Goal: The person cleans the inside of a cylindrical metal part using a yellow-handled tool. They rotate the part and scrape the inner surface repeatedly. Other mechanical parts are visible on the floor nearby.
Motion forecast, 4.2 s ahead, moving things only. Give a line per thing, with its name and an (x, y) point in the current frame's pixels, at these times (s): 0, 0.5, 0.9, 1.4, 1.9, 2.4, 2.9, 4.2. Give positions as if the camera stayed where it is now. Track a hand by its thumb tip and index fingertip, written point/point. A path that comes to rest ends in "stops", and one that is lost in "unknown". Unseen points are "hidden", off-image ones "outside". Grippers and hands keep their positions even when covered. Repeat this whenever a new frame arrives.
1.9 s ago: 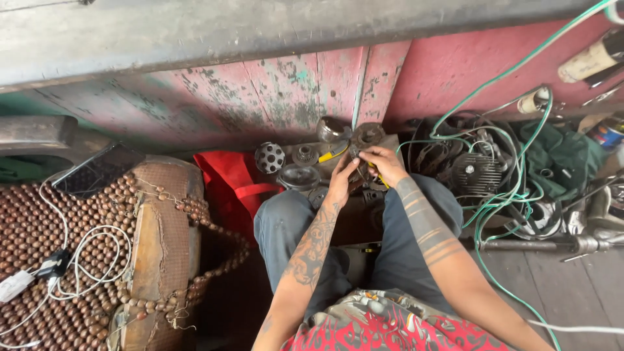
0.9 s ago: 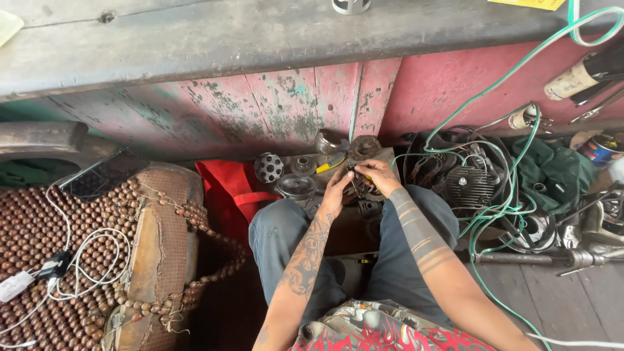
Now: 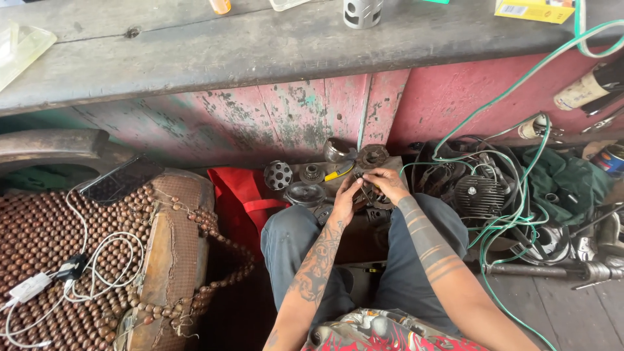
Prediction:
notched metal ring: (366, 191) (361, 188) (356, 189) (358, 190) (359, 186) (356, 177) (361, 183) (336, 218)
left hand: (364, 178)/(355, 171) (360, 170)/(350, 168) (352, 168)/(340, 168) (356, 168)/(343, 169) (353, 170)/(343, 170) (340, 163)/(350, 161) (336, 163)/(362, 157) (315, 198)/(339, 196)
right hand: (364, 176)/(364, 177) (362, 174)/(362, 175) (359, 176)/(358, 177) (359, 175)/(359, 177) (358, 172)/(357, 174) (355, 165)/(351, 166) (364, 171)/(362, 167) (337, 204)/(336, 202)

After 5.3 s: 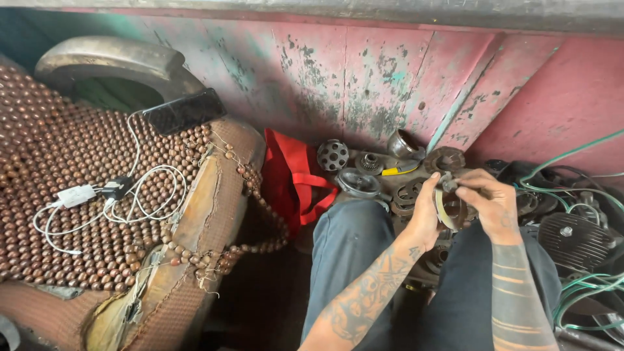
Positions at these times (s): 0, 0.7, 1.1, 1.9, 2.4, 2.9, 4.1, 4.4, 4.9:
left hand: (435, 172)/(468, 183) (448, 171)/(466, 180) (453, 173)/(472, 183) (449, 173)/(473, 187) (443, 175)/(478, 185) (444, 174)/(475, 184) (430, 169)/(467, 172) (426, 168)/(459, 176) (434, 170)/(469, 177)
right hand: (457, 190)/(457, 184) (460, 190)/(462, 186) (473, 187)/(472, 182) (471, 186)/(468, 183) (456, 198)/(454, 190) (471, 186)/(470, 179) (461, 188)/(459, 183) (451, 193)/(451, 185) (452, 192)/(454, 182)

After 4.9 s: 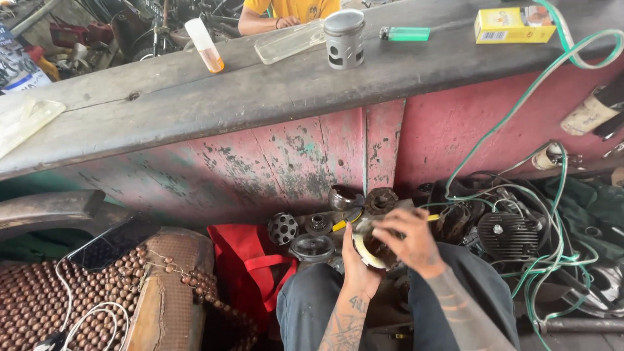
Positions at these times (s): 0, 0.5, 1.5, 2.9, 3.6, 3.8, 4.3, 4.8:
left hand: (349, 222)/(379, 218) (353, 226)/(383, 219) (357, 227)/(386, 224) (361, 226)/(382, 227) (362, 227)/(385, 229) (364, 227)/(386, 222) (365, 227)/(389, 226) (366, 223)/(392, 226)
right hand: (374, 235)/(373, 225) (369, 236)/(368, 229) (372, 232)/(372, 229) (367, 246)/(366, 240) (373, 246)/(370, 238) (382, 233)/(380, 225) (376, 241)/(374, 237) (376, 235)/(378, 235)

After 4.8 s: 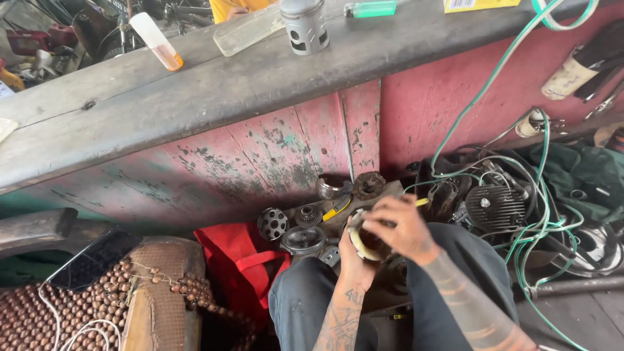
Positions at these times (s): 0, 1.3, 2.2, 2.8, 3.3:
notched metal ring: (368, 236) (368, 240) (377, 232) (385, 235) (363, 254)
yellow-handled scraper tool: (418, 203) (421, 204) (430, 198) (441, 190) (421, 203)
left hand: (351, 212)/(377, 212) (354, 215)/(375, 219) (359, 206)/(378, 214) (368, 215)/(387, 212) (344, 235)/(368, 230)
right hand: (362, 224)/(364, 223) (360, 230)/(364, 230) (369, 223)/(374, 223) (384, 213)/(384, 208) (373, 234)/(369, 228)

